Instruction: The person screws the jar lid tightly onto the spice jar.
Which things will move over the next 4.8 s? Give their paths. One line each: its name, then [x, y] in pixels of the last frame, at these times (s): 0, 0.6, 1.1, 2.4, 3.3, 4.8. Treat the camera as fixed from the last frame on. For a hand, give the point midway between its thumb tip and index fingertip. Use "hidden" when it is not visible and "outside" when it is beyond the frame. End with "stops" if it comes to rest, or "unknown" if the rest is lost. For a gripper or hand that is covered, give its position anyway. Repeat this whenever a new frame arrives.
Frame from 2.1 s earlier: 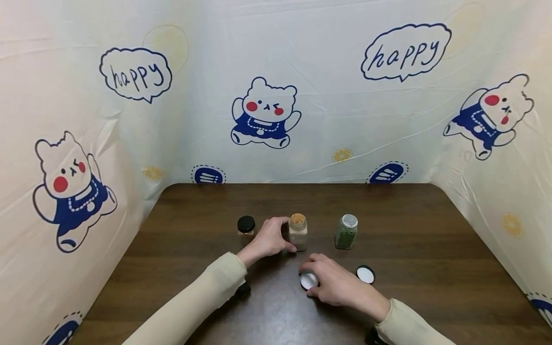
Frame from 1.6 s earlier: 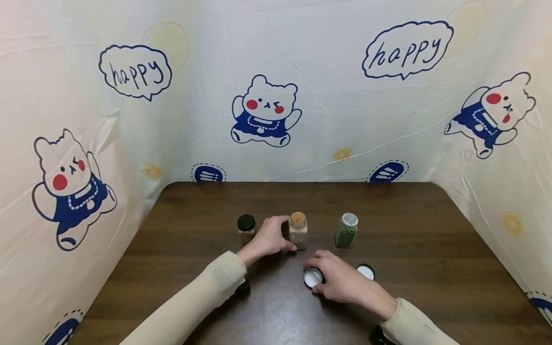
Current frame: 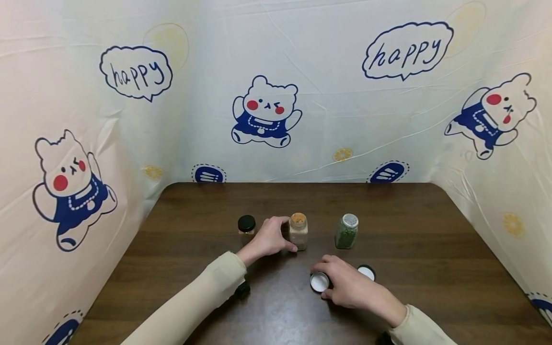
silver jar lid: [319, 282] [321, 276] [322, 265] [321, 243] [317, 232] [314, 226]
right hand: [309, 286] [310, 278] [311, 267] [311, 245] [307, 234] [303, 224]

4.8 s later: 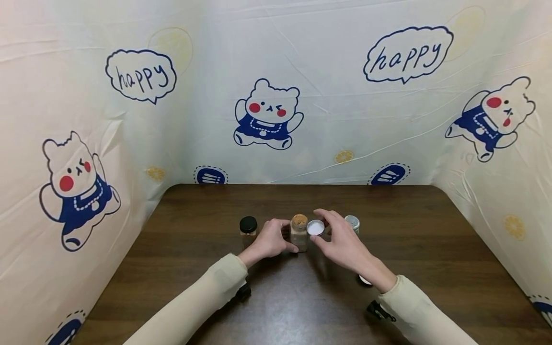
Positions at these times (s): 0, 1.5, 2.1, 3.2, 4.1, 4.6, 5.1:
silver jar lid: [316, 227] [313, 221] [308, 220] [301, 220] stops
right hand: [304, 225] [301, 219] [297, 219] [289, 220] stops

